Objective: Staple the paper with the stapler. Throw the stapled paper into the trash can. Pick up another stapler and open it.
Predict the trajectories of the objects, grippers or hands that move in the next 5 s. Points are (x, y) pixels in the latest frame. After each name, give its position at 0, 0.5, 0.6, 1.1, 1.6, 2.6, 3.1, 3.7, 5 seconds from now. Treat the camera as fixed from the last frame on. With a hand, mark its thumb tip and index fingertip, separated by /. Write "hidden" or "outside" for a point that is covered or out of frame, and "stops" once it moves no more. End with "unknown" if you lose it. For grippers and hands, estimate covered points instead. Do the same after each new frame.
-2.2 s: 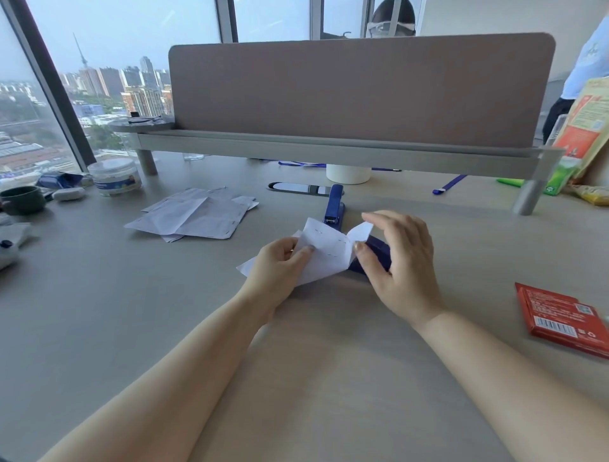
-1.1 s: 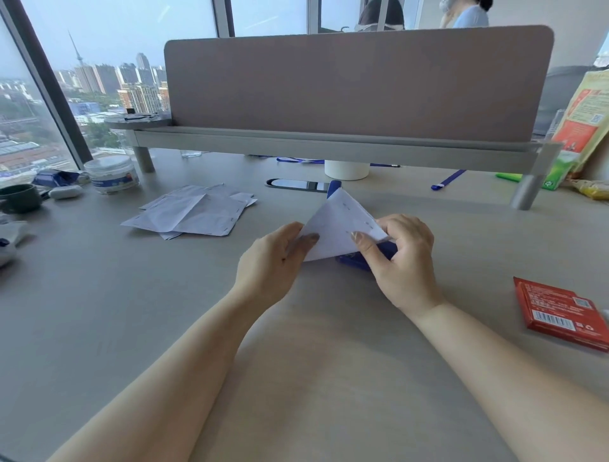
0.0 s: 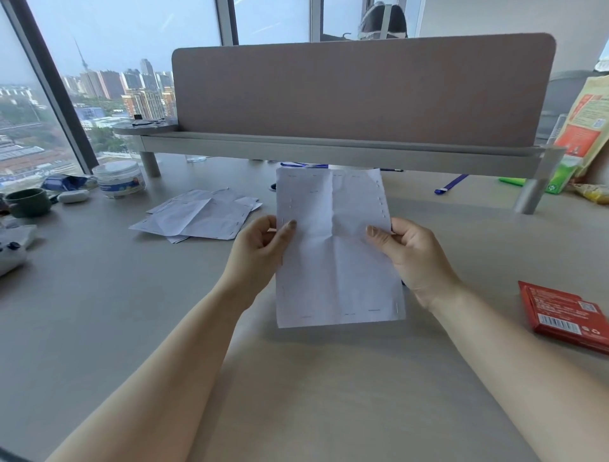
creased white paper: (336, 248) (336, 262) (339, 240) (324, 226) (334, 245) (285, 266) outside outside hidden
left hand: (291, 221)/(294, 232) (279, 227)/(296, 215) (294, 223)/(285, 209) (297, 239)/(319, 238) (307, 238)/(317, 241) (263, 249)/(241, 265) outside outside (279, 268)/(281, 263)
right hand: (367, 229)/(359, 223) (386, 224)/(369, 235) (372, 227)/(376, 224) (350, 253)/(363, 226) (360, 232)/(351, 240) (311, 244)/(322, 253) outside outside (357, 242)/(356, 236)

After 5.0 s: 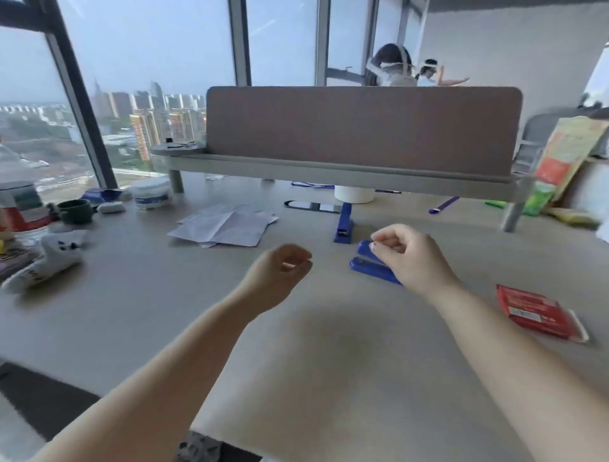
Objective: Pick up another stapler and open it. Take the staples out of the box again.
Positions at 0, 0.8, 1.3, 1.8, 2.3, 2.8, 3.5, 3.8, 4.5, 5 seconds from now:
blue stapler: (375, 264) (394, 246) (402, 232) stops
blue stapler: (344, 223) (357, 218) (358, 220) (385, 246) (406, 269) (401, 267) (375, 270) (374, 270) (368, 269) (368, 269)
left hand: (310, 264)/(312, 259) (355, 229)/(341, 219) (347, 230)/(344, 226) (359, 255)/(364, 240) (399, 270)/(391, 255) (396, 245)/(382, 250) (329, 247)/(308, 234) (326, 256)/(318, 240) (465, 278)/(464, 255) (581, 341)/(542, 277)
right hand: (373, 245)/(371, 241) (408, 252)/(417, 251) (412, 236)/(425, 234) (411, 253)/(420, 235) (415, 269)/(417, 261) (414, 269)/(420, 263) (419, 272)/(424, 269) (420, 273)/(424, 267) (534, 273)/(523, 265) (579, 308)/(572, 301)

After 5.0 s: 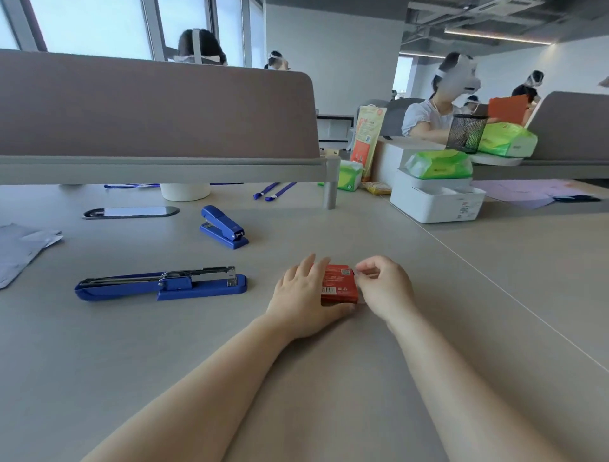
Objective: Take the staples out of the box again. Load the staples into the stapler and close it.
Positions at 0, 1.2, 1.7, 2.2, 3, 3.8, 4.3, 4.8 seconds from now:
red staple box: (336, 285) (324, 262) (323, 260) (325, 262) (321, 262) (320, 279) stops
strip of silver staples: hidden hidden hidden (346, 258) (356, 256) (315, 257) (226, 250) (220, 269)
left hand: (356, 303)/(330, 251) (343, 292)/(321, 241) (336, 291)/(321, 239) (338, 289)/(327, 238) (331, 286)/(321, 239) (271, 269)/(270, 247) (185, 275)/(186, 257) (183, 276)/(189, 264)
right hand: (358, 272)/(354, 267) (352, 256)/(345, 255) (343, 264)/(344, 263) (344, 267)/(342, 267) (371, 256)/(369, 259) (317, 262)/(317, 245) (233, 245)/(229, 241) (227, 262)/(224, 259)

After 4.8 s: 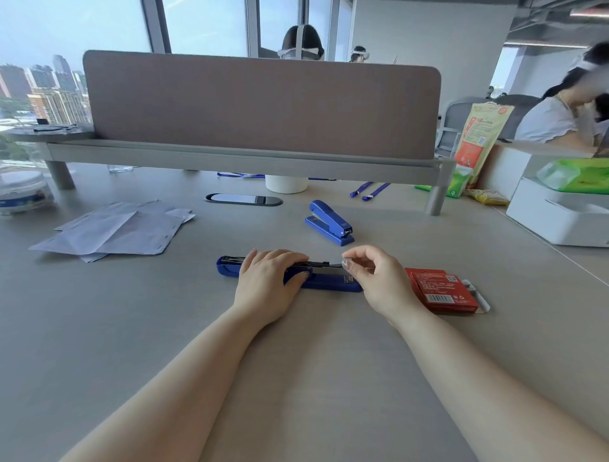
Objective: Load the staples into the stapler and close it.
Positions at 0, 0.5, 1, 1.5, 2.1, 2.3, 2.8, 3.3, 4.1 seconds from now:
left hand: (303, 266)/(307, 255) (303, 267)/(307, 255) (303, 267)/(308, 254) (310, 266)/(313, 257) (323, 268)/(324, 258) (318, 265)/(321, 257) (308, 268)/(304, 259) (317, 269)/(307, 262) (317, 276)/(309, 265)
right hand: (346, 259)/(343, 255) (345, 262)/(343, 258) (345, 263)/(340, 261) (358, 255)/(354, 261) (360, 262)/(344, 264) (350, 266)/(340, 262) (342, 270)/(343, 265) (331, 262)/(356, 256) (336, 260)/(357, 256)

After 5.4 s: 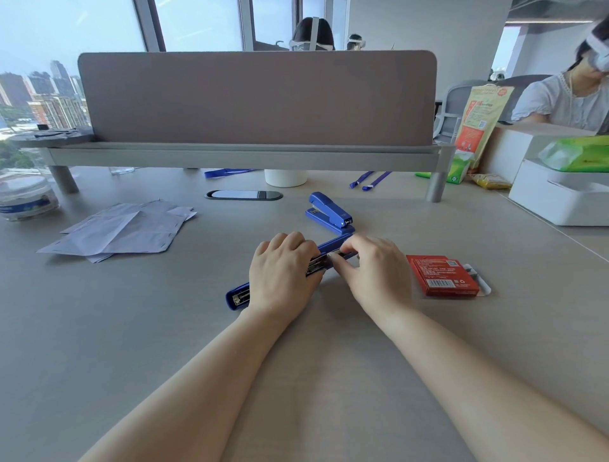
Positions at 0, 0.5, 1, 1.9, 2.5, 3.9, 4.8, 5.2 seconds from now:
strip of silver staples: hidden hidden (341, 246) (350, 251) (346, 258) (348, 248) (341, 256) (341, 258)
right hand: (329, 251)/(343, 251) (332, 249)/(342, 247) (349, 238)/(348, 239) (355, 245)/(353, 244) (344, 263)/(344, 257) (351, 247)/(350, 239) (344, 255)/(340, 250) (343, 258)/(341, 257)

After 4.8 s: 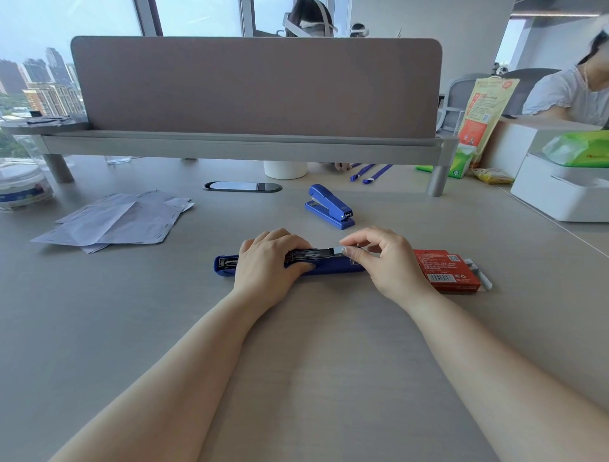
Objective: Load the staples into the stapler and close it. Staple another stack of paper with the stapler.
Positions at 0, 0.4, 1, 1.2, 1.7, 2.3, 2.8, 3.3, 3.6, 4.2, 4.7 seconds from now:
blue stapler: (297, 261) (297, 261) (295, 261) (297, 260) (305, 226) (328, 235) (323, 251) (246, 238) (227, 234) (233, 242) (296, 270)
creased white paper: (112, 222) (112, 222) (112, 222) (112, 222) (112, 222) (112, 222) (112, 222) (112, 222) (112, 222) (138, 236) (216, 244)
left hand: (312, 256)/(312, 246) (312, 257)/(312, 246) (309, 256)/(309, 246) (310, 256)/(311, 246) (263, 211)/(245, 227) (319, 233)/(316, 212) (326, 251)/(317, 220) (143, 258)/(130, 256) (146, 247)/(122, 242) (157, 247)/(171, 229) (249, 249)/(256, 252)
right hand: (343, 248)/(340, 243) (343, 251)/(341, 250) (347, 258)/(350, 246) (345, 259)/(344, 246) (356, 232)/(358, 230) (362, 226)/(344, 219) (319, 223)/(320, 226) (246, 204)/(238, 219) (223, 200)/(214, 213) (216, 200)/(220, 226) (264, 231)/(292, 255)

